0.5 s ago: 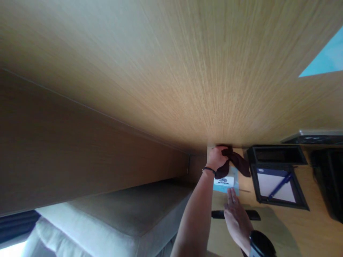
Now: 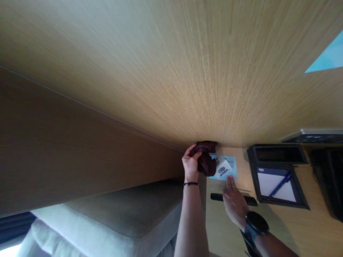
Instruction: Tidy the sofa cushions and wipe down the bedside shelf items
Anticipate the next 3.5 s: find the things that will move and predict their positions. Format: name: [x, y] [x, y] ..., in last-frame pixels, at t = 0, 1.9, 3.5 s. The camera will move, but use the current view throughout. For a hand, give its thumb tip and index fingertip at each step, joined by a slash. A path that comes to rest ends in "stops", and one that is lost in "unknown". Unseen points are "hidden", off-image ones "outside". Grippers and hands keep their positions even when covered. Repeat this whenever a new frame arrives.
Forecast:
dark maroon cloth: [205, 158] outside [228, 215]
black remote control: hidden outside [288, 147]
left hand: [201, 153]/[195, 146] outside [271, 185]/[268, 180]

